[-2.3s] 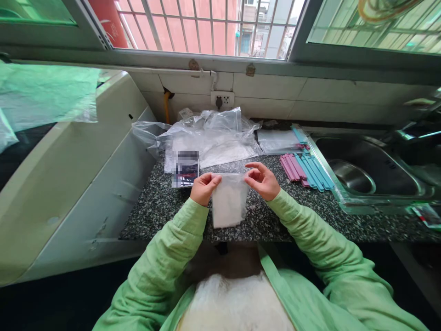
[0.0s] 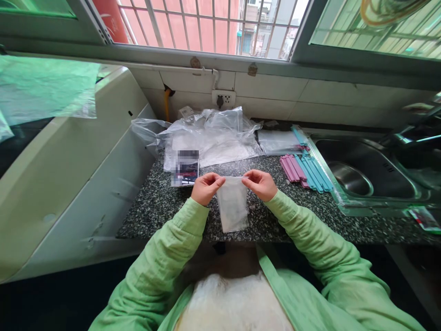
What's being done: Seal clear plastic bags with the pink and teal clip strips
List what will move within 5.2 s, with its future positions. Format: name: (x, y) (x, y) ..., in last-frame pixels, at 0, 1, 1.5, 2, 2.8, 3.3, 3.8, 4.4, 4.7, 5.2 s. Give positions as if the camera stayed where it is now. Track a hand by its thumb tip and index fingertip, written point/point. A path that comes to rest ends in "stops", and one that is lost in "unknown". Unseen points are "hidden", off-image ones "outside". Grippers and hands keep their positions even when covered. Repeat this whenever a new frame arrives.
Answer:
left hand: (227, 178)/(222, 183) (223, 175)/(221, 181) (225, 178)/(222, 184) (227, 179)/(223, 184) (226, 177)/(224, 184) (234, 186)/(224, 193) (238, 192)/(227, 196) (240, 195)/(236, 195) (240, 196)/(230, 201) (241, 199)/(232, 203)
right hand: (240, 180)/(243, 179) (243, 180)/(244, 182) (239, 184)/(240, 185) (238, 186)/(239, 185) (238, 185)/(241, 190) (241, 180)/(244, 184) (240, 183)/(241, 183) (242, 179)/(244, 183) (245, 176)/(247, 180) (246, 176)/(247, 177)

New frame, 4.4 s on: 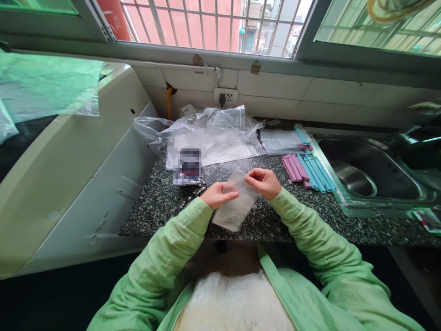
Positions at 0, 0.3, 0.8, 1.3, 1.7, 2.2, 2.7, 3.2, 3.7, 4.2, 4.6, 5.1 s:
small clear plastic bag with white contents: (236, 201) (238, 198) (240, 199) (240, 199) (245, 193) (246, 192) (249, 189) (251, 189) (251, 188) (245, 194) (244, 196) (236, 209)
left hand: (242, 194)/(238, 195) (242, 195)/(232, 200) (242, 198)/(234, 202) (241, 196)/(233, 202) (241, 197)/(232, 203) (241, 196)/(231, 202) (242, 196)/(224, 202) (241, 196)/(224, 205) (240, 193)/(227, 204) (241, 196)/(234, 201) (241, 195)/(232, 201) (244, 195)/(226, 200)
right hand: (244, 178)/(246, 182) (247, 175)/(249, 179) (248, 176)/(249, 176) (247, 174)/(250, 180) (254, 168)/(255, 173) (253, 168)/(255, 173) (257, 165)/(259, 169) (259, 163)/(261, 168) (260, 163)/(262, 168) (252, 172)/(254, 176) (251, 173)/(253, 177) (239, 182)/(243, 185)

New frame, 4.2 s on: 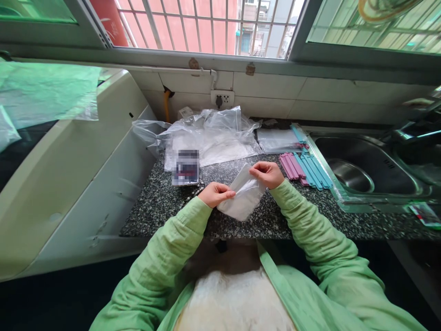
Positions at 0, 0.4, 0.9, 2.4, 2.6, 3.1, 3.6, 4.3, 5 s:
small clear plastic bag with white contents: (243, 193) (242, 195) (234, 207) (231, 193) (232, 194) (231, 192) (231, 192) (231, 197) (232, 201)
pink sealing clip strip: (284, 167) (284, 167) (284, 167) (284, 167) (284, 167) (284, 167) (275, 167) (261, 165) (239, 171)
left hand: (238, 195)/(233, 200) (238, 193)/(230, 200) (241, 193)/(224, 200) (231, 185)/(231, 183) (232, 184)/(231, 183) (231, 183)/(230, 182) (231, 183)/(231, 181) (233, 181)/(234, 180) (238, 179)/(239, 177)
right hand: (249, 171)/(252, 175) (248, 172)/(251, 175) (237, 181)/(241, 184) (290, 171)/(295, 171) (290, 171)/(295, 171) (288, 170)/(290, 171) (273, 175)/(275, 175) (265, 169)/(267, 170) (246, 179)/(247, 178)

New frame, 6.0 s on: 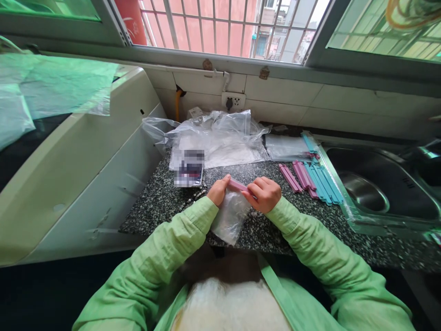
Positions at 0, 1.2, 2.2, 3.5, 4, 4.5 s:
small clear plastic bag with white contents: hidden (230, 218) (230, 216) (231, 212) (230, 209) (230, 207)
right hand: (243, 192)/(250, 192) (243, 193)/(247, 194) (244, 193)/(246, 191) (250, 189)/(251, 186) (255, 187)/(254, 183) (258, 184)/(260, 184)

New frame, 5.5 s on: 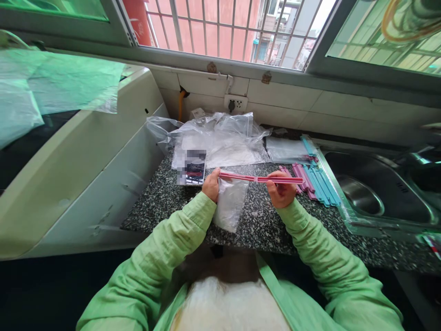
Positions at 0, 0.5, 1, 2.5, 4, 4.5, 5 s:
pink sealing clip strip: (258, 179) (260, 180) (257, 180) (264, 182) (267, 185) (266, 185) (258, 184)
right hand: (269, 181)/(267, 179) (260, 183)/(259, 180) (255, 182)/(255, 181) (253, 182)/(252, 182) (256, 184)/(255, 182) (254, 185)/(254, 183) (256, 188)/(255, 184)

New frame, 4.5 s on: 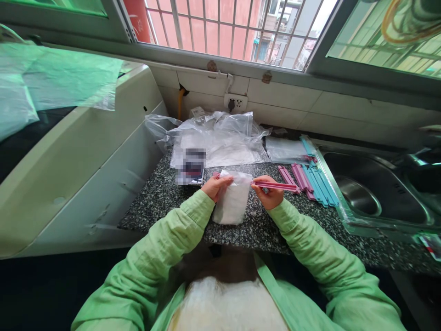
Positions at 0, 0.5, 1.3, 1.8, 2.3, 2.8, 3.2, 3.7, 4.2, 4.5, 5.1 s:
small clear plastic bag with white contents: (232, 198) (232, 199) (231, 201) (231, 201) (231, 201) (231, 201) (230, 202) (229, 202) (229, 202) (229, 201) (228, 206)
pink sealing clip strip: (265, 185) (257, 184) (239, 181) (236, 180) (235, 180) (234, 178) (234, 179) (234, 179) (234, 178) (233, 179) (239, 186)
right hand: (253, 185)/(253, 183) (255, 187)/(254, 183) (252, 188)/(248, 182) (250, 189)/(246, 182) (249, 189)/(244, 183) (249, 189)/(243, 182) (248, 189)/(243, 182) (248, 189)/(242, 182) (248, 189)/(241, 182) (248, 188)/(242, 182) (246, 190)/(246, 182)

